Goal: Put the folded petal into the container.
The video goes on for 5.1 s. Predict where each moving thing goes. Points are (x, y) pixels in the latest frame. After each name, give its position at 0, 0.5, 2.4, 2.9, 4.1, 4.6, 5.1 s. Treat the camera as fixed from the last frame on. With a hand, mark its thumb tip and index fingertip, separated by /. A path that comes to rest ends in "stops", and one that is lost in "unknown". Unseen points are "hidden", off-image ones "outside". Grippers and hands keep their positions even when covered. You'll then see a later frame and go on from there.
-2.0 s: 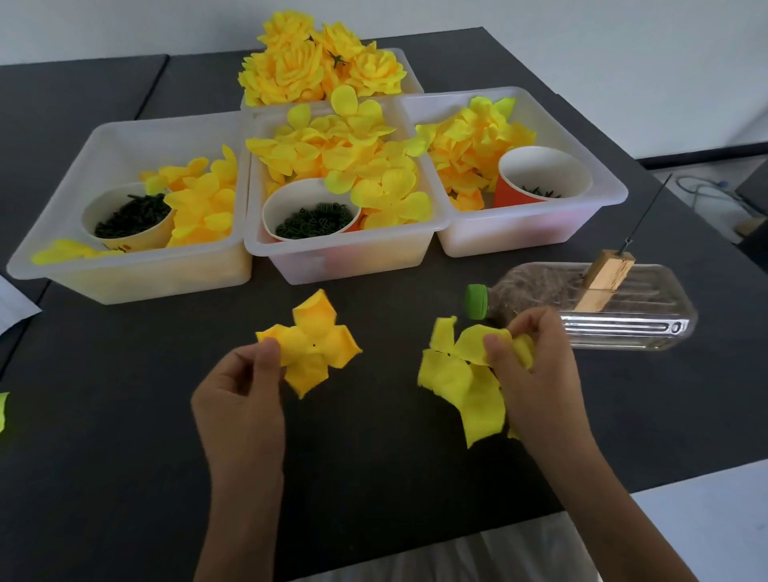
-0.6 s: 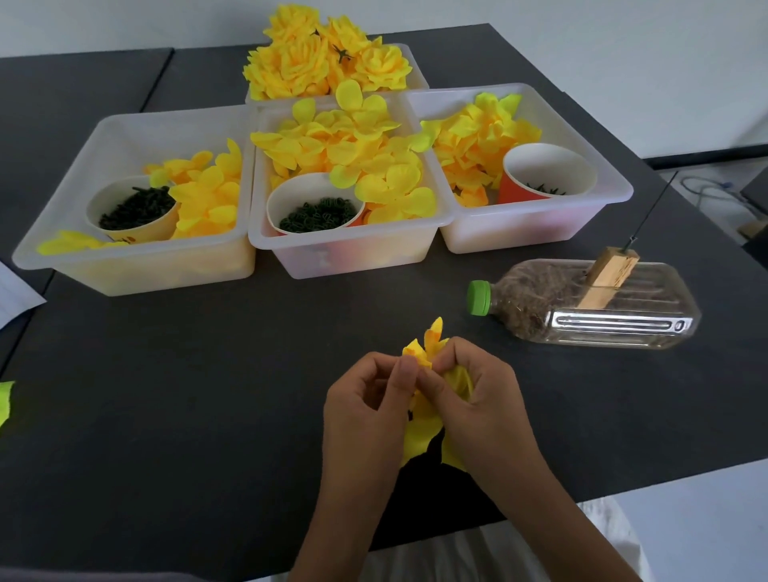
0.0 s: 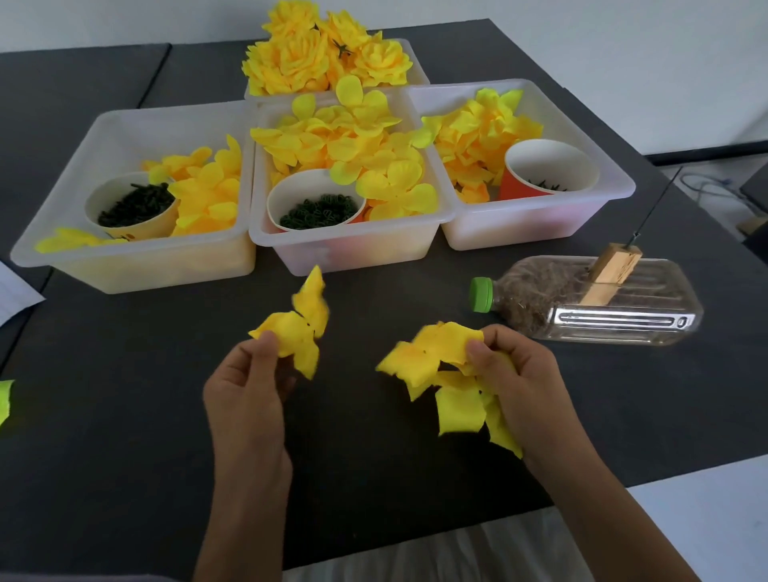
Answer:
yellow four-lobed fabric petal: (300, 326) (341, 355) (350, 354) (360, 352) (382, 329) (365, 321) (390, 323)
lemon-yellow fabric petal: (475, 406) (452, 414) (510, 84) (485, 118) (431, 229) hidden hidden
yellow four-lobed fabric petal: (430, 353) (409, 353) hidden hidden hidden hidden hidden
left hand: (268, 331)/(286, 332) (324, 345)/(333, 336) (304, 321)/(318, 338) (330, 325)/(341, 347) (365, 319)/(380, 314) (364, 334)/(375, 310) (457, 356)/(450, 344)
right hand: (465, 340)/(461, 363) (437, 354)/(433, 360) (488, 41)/(507, 60) (492, 95)/(503, 110) (401, 184)/(403, 182) (486, 68)/(508, 40) (399, 320)/(409, 318)

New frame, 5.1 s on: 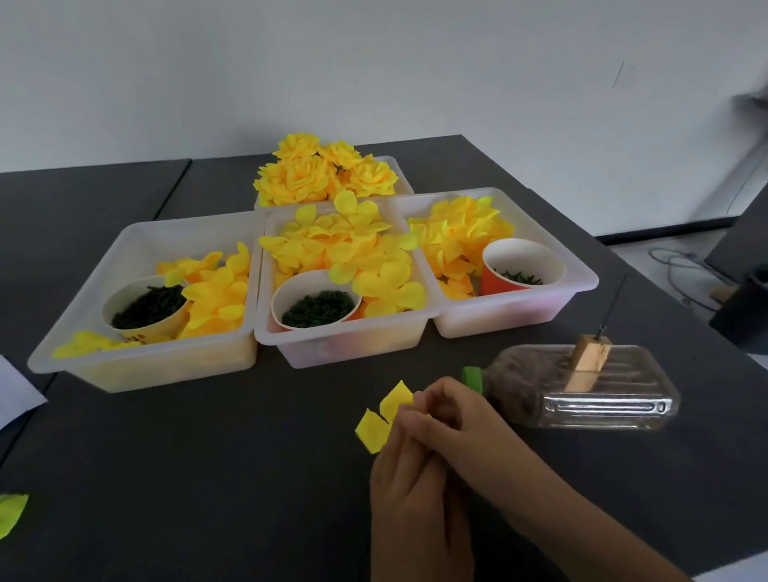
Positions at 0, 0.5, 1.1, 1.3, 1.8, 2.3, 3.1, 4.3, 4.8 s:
yellow four-lobed fabric petal: (386, 420) (426, 448) (394, 454) (398, 455) (394, 454) (392, 456) (410, 470) (386, 462) (378, 457)
yellow four-lobed fabric petal: hidden hidden hidden hidden hidden hidden hidden (452, 478) (459, 230)
left hand: (453, 452)/(445, 439) (428, 447)/(414, 418) (403, 452)/(378, 422) (407, 452)/(380, 422) (400, 446)/(371, 426) (395, 444)/(365, 428) (422, 452)/(423, 461) (360, 433)/(343, 412) (346, 428)/(323, 416)
right hand: (395, 417)/(405, 414) (429, 457)/(414, 451) (427, 466)/(420, 477) (435, 452)/(415, 461) (434, 469)/(422, 472) (436, 472)/(426, 481) (431, 453)/(428, 487) (438, 440)/(441, 464) (480, 227)/(472, 230)

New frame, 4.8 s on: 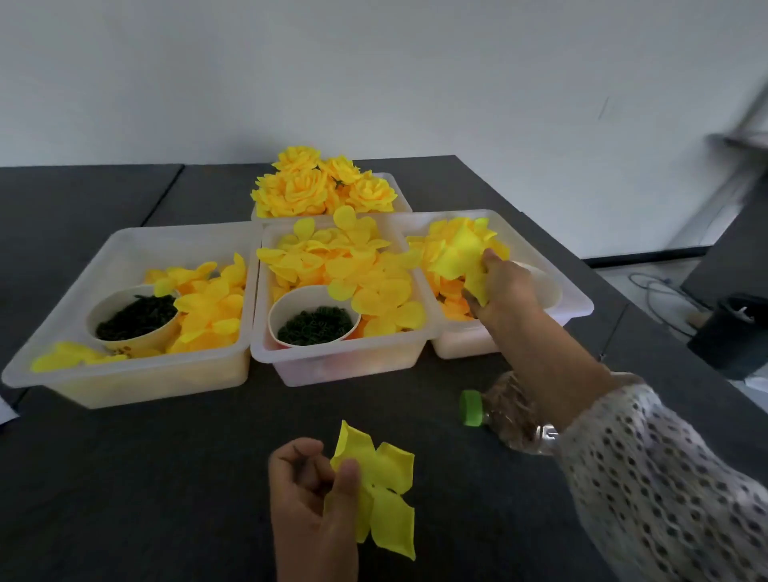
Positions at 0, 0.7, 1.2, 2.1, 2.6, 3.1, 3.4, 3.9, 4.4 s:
yellow four-lobed fabric petal: (376, 485) (389, 485) (404, 350) (415, 219) stops
yellow four-lobed fabric petal: (466, 256) (452, 240) (452, 240) hidden hidden hidden hidden hidden hidden
orange-yellow fabric petal: hidden hidden hidden hidden (445, 258) (466, 211) (423, 374) (432, 502) (443, 507)
left hand: (346, 455)/(324, 442) (370, 453)/(346, 436) (343, 455)/(317, 433) (344, 475)/(333, 449) (345, 476)/(335, 449) (341, 475)/(335, 451) (394, 459)/(375, 437) (432, 480)/(420, 453) (439, 493)/(431, 467)
right hand: (482, 251)/(474, 254) (396, 451)/(408, 464) (402, 352)/(416, 372) (441, 316)/(431, 302) (449, 267)/(457, 261) (471, 189)/(490, 200) (446, 347)/(456, 368) (463, 535)/(447, 546) (464, 533)/(461, 547)

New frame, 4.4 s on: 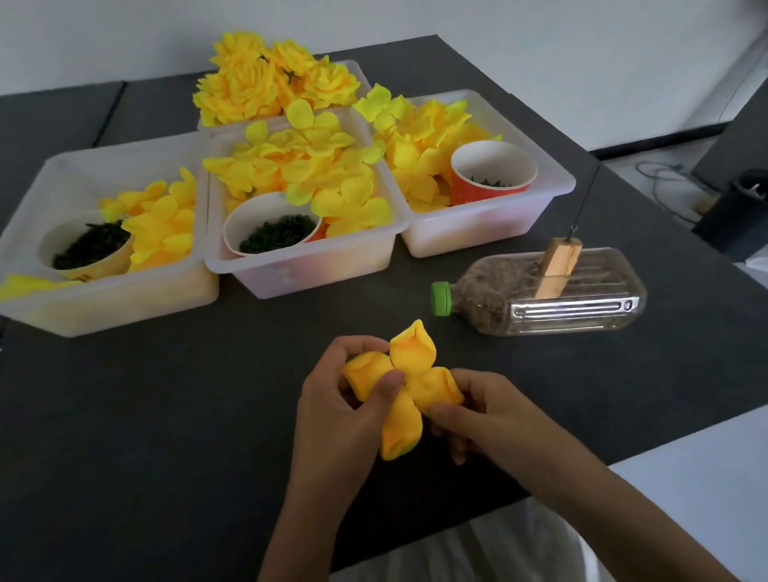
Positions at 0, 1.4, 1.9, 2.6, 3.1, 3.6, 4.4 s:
orange-yellow fabric petal: (404, 384) (359, 372) (382, 349) (357, 367) (364, 370) (345, 383) (366, 387)
left hand: (400, 373)/(390, 350) (348, 365)/(339, 350) (382, 370)/(405, 350) (363, 380)/(378, 379) (373, 379)/(379, 400) (348, 387)/(354, 398) (386, 406)/(396, 403)
right hand: (425, 404)/(423, 417) (359, 421)/(364, 429) (384, 390)/(383, 407) (366, 389)/(380, 380) (371, 372)/(373, 376) (430, 348)/(403, 349) (357, 419)/(328, 400)

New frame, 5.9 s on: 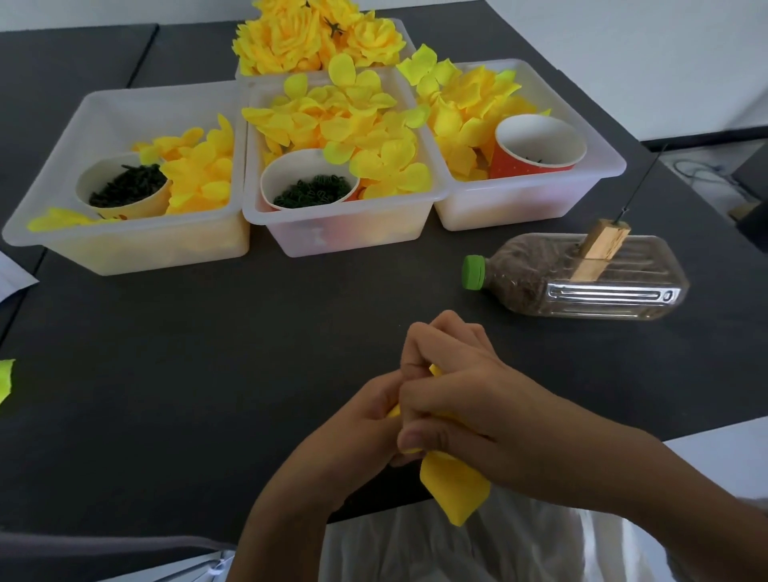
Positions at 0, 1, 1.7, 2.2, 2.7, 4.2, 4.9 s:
orange-yellow fabric petal: (442, 450) (433, 360) (436, 349) (393, 367) (356, 352) (384, 321) (387, 334)
lemon-yellow rounded fabric petal: hidden (455, 339) (467, 255) (514, 169) (479, 126) (446, 310) (445, 335)
left hand: (446, 421)/(459, 419) (436, 357)/(430, 359) (419, 353)/(410, 350) (388, 377)/(374, 341) (381, 364)/(323, 313) (426, 326)/(422, 330) (412, 330)/(412, 350)
right hand: (387, 440)/(414, 448) (433, 358)/(433, 357) (472, 240)/(476, 259) (523, 168)/(521, 187) (480, 116)/(477, 142) (450, 294)/(445, 299) (428, 327)/(427, 337)

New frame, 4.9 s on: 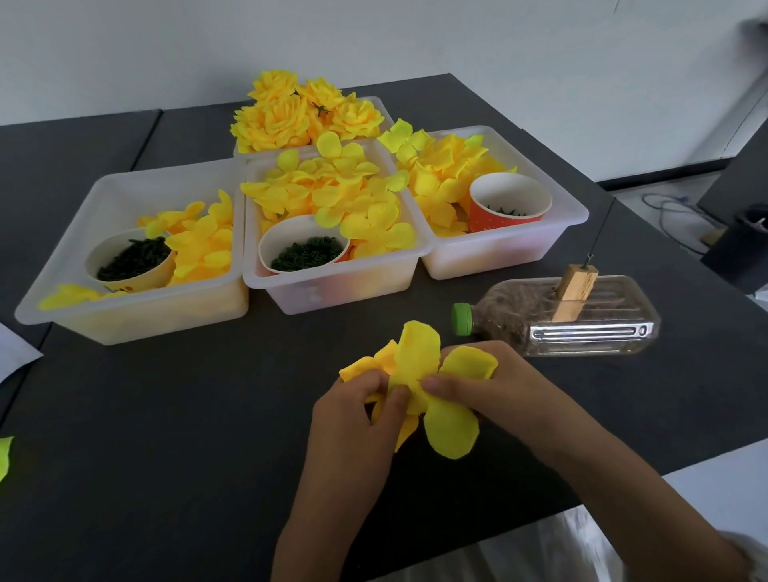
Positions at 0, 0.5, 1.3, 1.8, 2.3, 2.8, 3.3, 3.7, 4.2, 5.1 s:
orange-yellow fabric petal: (384, 386) (386, 389) (397, 405) (402, 400) (402, 403) (392, 396) (398, 406) (400, 416) (403, 423) (406, 412)
lemon-yellow rounded fabric petal: (439, 384) (443, 370) (452, 374) (459, 389) (458, 395) (455, 404) (452, 411) (448, 411) (443, 406) (463, 410)
left hand: (407, 382)/(409, 400) (409, 384)/(408, 404) (376, 389)/(410, 398) (412, 388)/(417, 418) (403, 387)/(414, 423) (396, 384)/(401, 418) (397, 388)/(400, 439) (385, 383)/(408, 430) (391, 393)/(409, 410) (423, 413)/(421, 448)
right hand: (422, 377)/(423, 387) (417, 383)/(420, 380) (420, 378)/(425, 370) (415, 402)/(413, 391) (419, 400)/(415, 394) (436, 379)/(426, 359) (440, 384)/(432, 365) (442, 383)/(434, 367) (417, 408)/(427, 380) (445, 380)/(434, 376)

